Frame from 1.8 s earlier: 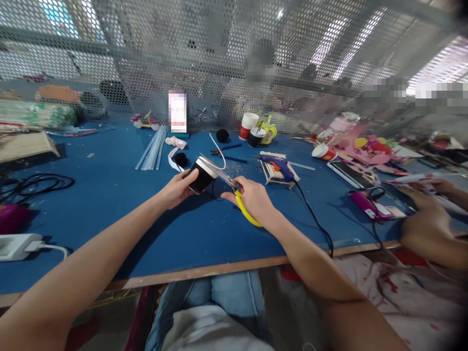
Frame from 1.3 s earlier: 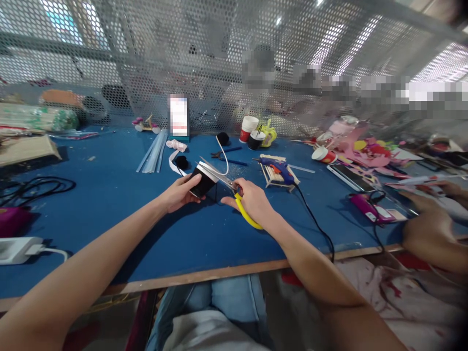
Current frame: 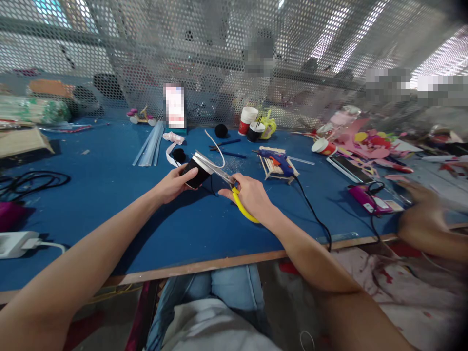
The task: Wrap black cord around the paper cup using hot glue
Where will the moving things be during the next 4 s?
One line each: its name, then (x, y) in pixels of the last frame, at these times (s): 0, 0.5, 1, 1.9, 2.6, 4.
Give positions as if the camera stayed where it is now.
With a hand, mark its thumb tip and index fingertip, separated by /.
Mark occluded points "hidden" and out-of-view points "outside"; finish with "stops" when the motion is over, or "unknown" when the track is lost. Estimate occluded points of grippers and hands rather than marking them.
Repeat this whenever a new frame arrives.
scissors with yellow and red handles: (237, 193) (237, 193) (237, 193) (238, 195) (250, 188) (251, 193)
thin white cup rim strip: (220, 152) (221, 152) (188, 153) (207, 159) (221, 177) hidden
left hand: (199, 170)/(202, 169) (203, 173)/(204, 172) (196, 167)/(203, 169) (195, 168)/(197, 162) (179, 153)/(199, 165) (180, 155)/(198, 165)
right hand: (219, 191)/(231, 185) (219, 192)/(230, 183) (218, 192)/(230, 185) (220, 191)/(230, 187) (245, 187)/(250, 181) (277, 171)/(263, 172)

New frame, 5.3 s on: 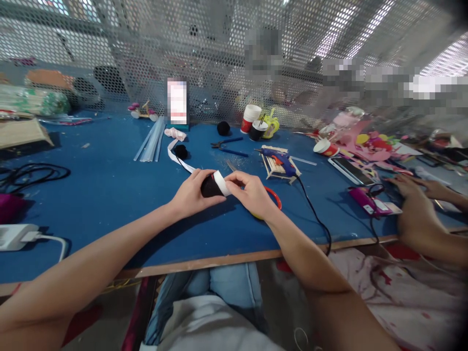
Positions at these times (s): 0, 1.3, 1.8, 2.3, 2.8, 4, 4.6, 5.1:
paper cup wrapped in black cord: (214, 185) (209, 185) (215, 184) (232, 164) (232, 167) (228, 178) (229, 172) (229, 172)
black cord: (184, 164) (184, 164) (184, 164) (184, 164) (207, 175) (210, 174) stops
left hand: (224, 198)/(218, 173) (202, 167)/(221, 178) (222, 202)/(219, 169) (216, 185)/(211, 158) (205, 173)/(210, 167) (207, 178)/(211, 168) (205, 178)/(206, 175) (206, 177)/(206, 176)
right hand: (227, 184)/(223, 185) (235, 172)/(230, 174) (228, 181)/(228, 190) (238, 173)/(234, 174) (252, 160)/(248, 165) (240, 172)/(238, 174) (242, 167)/(241, 171) (241, 168)/(241, 170)

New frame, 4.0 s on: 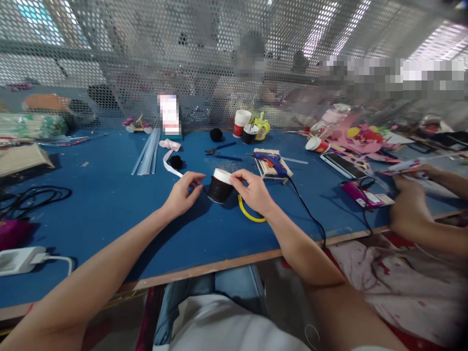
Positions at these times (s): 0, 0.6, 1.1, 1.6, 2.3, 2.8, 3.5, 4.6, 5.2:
paper cup wrapped in black cord: (221, 186) (222, 180) (222, 179) (210, 182) (198, 170) (204, 177) (201, 176) (202, 180) (200, 180)
blue hot glue gun: (273, 162) (273, 162) (273, 162) (273, 162) (273, 162) (273, 162) (270, 159) (242, 180) (239, 186)
black cord: (204, 183) (203, 184) (202, 182) (201, 201) stops
left hand: (201, 187)/(205, 177) (199, 188)/(201, 185) (200, 187)/(200, 186) (204, 187)/(202, 171) (187, 169)/(195, 168) (193, 173)/(200, 175) (193, 174)/(194, 174) (197, 179)/(196, 170) (193, 175)/(194, 169)
right hand: (231, 180)/(230, 182) (234, 175)/(234, 178) (233, 175)/(234, 177) (223, 181)/(224, 182) (250, 163)/(241, 186) (245, 167)/(232, 177) (272, 168)/(276, 166) (236, 189)/(238, 188) (233, 194)/(239, 194)

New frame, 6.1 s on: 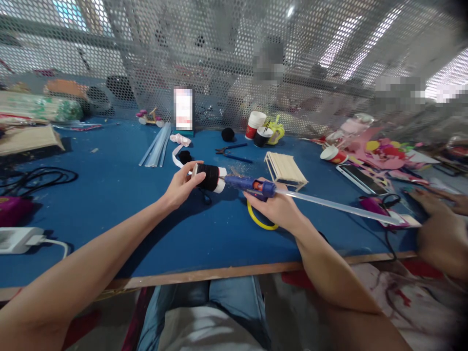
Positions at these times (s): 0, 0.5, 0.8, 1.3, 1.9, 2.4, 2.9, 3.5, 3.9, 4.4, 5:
blue hot glue gun: (253, 186) (256, 185) (256, 183) (255, 181) (256, 181) (256, 181) (255, 181) (252, 186) (273, 166) (284, 162) (289, 169)
left hand: (204, 173)/(204, 163) (206, 179)/(206, 164) (206, 181)/(206, 164) (207, 187)/(209, 166) (208, 188)/(210, 168) (207, 190)/(212, 169) (207, 186)/(208, 167) (204, 174)/(204, 165) (207, 181)/(207, 166) (208, 182)/(207, 167) (207, 176)/(207, 167)
right hand: (246, 195)/(251, 195) (248, 193)/(252, 193) (249, 190)/(253, 192) (249, 191)/(249, 189) (250, 190)/(250, 189) (249, 189)/(250, 188) (250, 190)/(251, 189) (247, 194)/(248, 195) (263, 179)/(260, 183) (283, 163)/(290, 169) (241, 184)/(241, 188)

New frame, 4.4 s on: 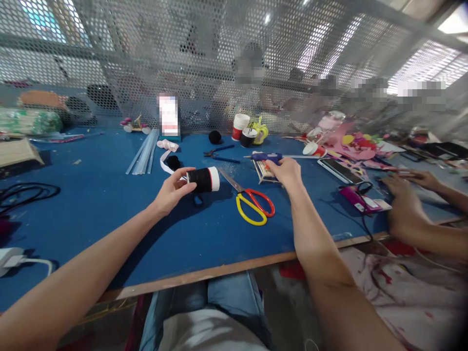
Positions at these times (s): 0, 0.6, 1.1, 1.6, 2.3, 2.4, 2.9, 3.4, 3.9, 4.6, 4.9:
paper cup wrapped in black cord: (203, 179) (204, 178) (208, 175) (210, 175) (209, 190) (210, 192) (194, 170) (203, 190) (200, 190) (209, 192) (213, 199)
black cord: (197, 200) (197, 200) (203, 197) (208, 197) (221, 185) (222, 185) (220, 177) (228, 188) (222, 182) (224, 189) (227, 187)
left hand: (196, 185)/(195, 170) (194, 179)/(194, 171) (202, 189)/(196, 167) (202, 186)/(198, 170) (204, 191)/(205, 174) (205, 192)/(207, 177) (181, 166)/(187, 163) (196, 174)/(197, 189) (194, 172)/(197, 195) (210, 193)/(207, 184) (214, 201)/(211, 190)
right hand: (268, 161)/(274, 167) (226, 183)/(227, 188) (206, 197)/(205, 199) (204, 200)/(202, 198) (228, 183)/(221, 185) (229, 182)/(223, 184) (226, 183)/(227, 186) (234, 178)/(235, 177) (238, 170)/(237, 180) (226, 182)/(230, 189) (228, 180)/(230, 183)

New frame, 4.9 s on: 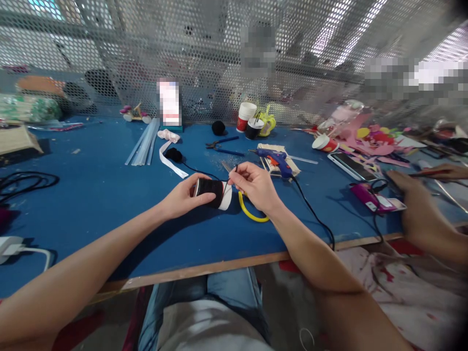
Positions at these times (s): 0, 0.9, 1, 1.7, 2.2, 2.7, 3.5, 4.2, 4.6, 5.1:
paper cup wrapped in black cord: (214, 193) (219, 199) (219, 199) (220, 198) (217, 199) (223, 204) (221, 208) (208, 187) stops
blue hot glue gun: (277, 160) (277, 160) (277, 160) (277, 160) (277, 160) (277, 160) (277, 160) (275, 157) (273, 156) (278, 144)
black cord: (228, 181) (229, 179) (229, 179) (226, 179) (225, 179) (226, 173) (216, 172) (188, 165) stops
left hand: (215, 196)/(212, 183) (216, 209)/(217, 185) (216, 211)/(218, 185) (215, 210)/(222, 185) (219, 202)/(218, 186) (220, 218)/(227, 188) (220, 221)/(230, 190) (210, 199)/(211, 173) stops
right hand: (230, 173)/(232, 177) (227, 179)/(232, 184) (227, 178)/(232, 184) (228, 177)/(233, 184) (225, 180)/(229, 186) (227, 175)/(231, 182) (215, 171)/(222, 177) (278, 157)/(282, 163) (279, 159)/(281, 163) (267, 154)/(268, 160)

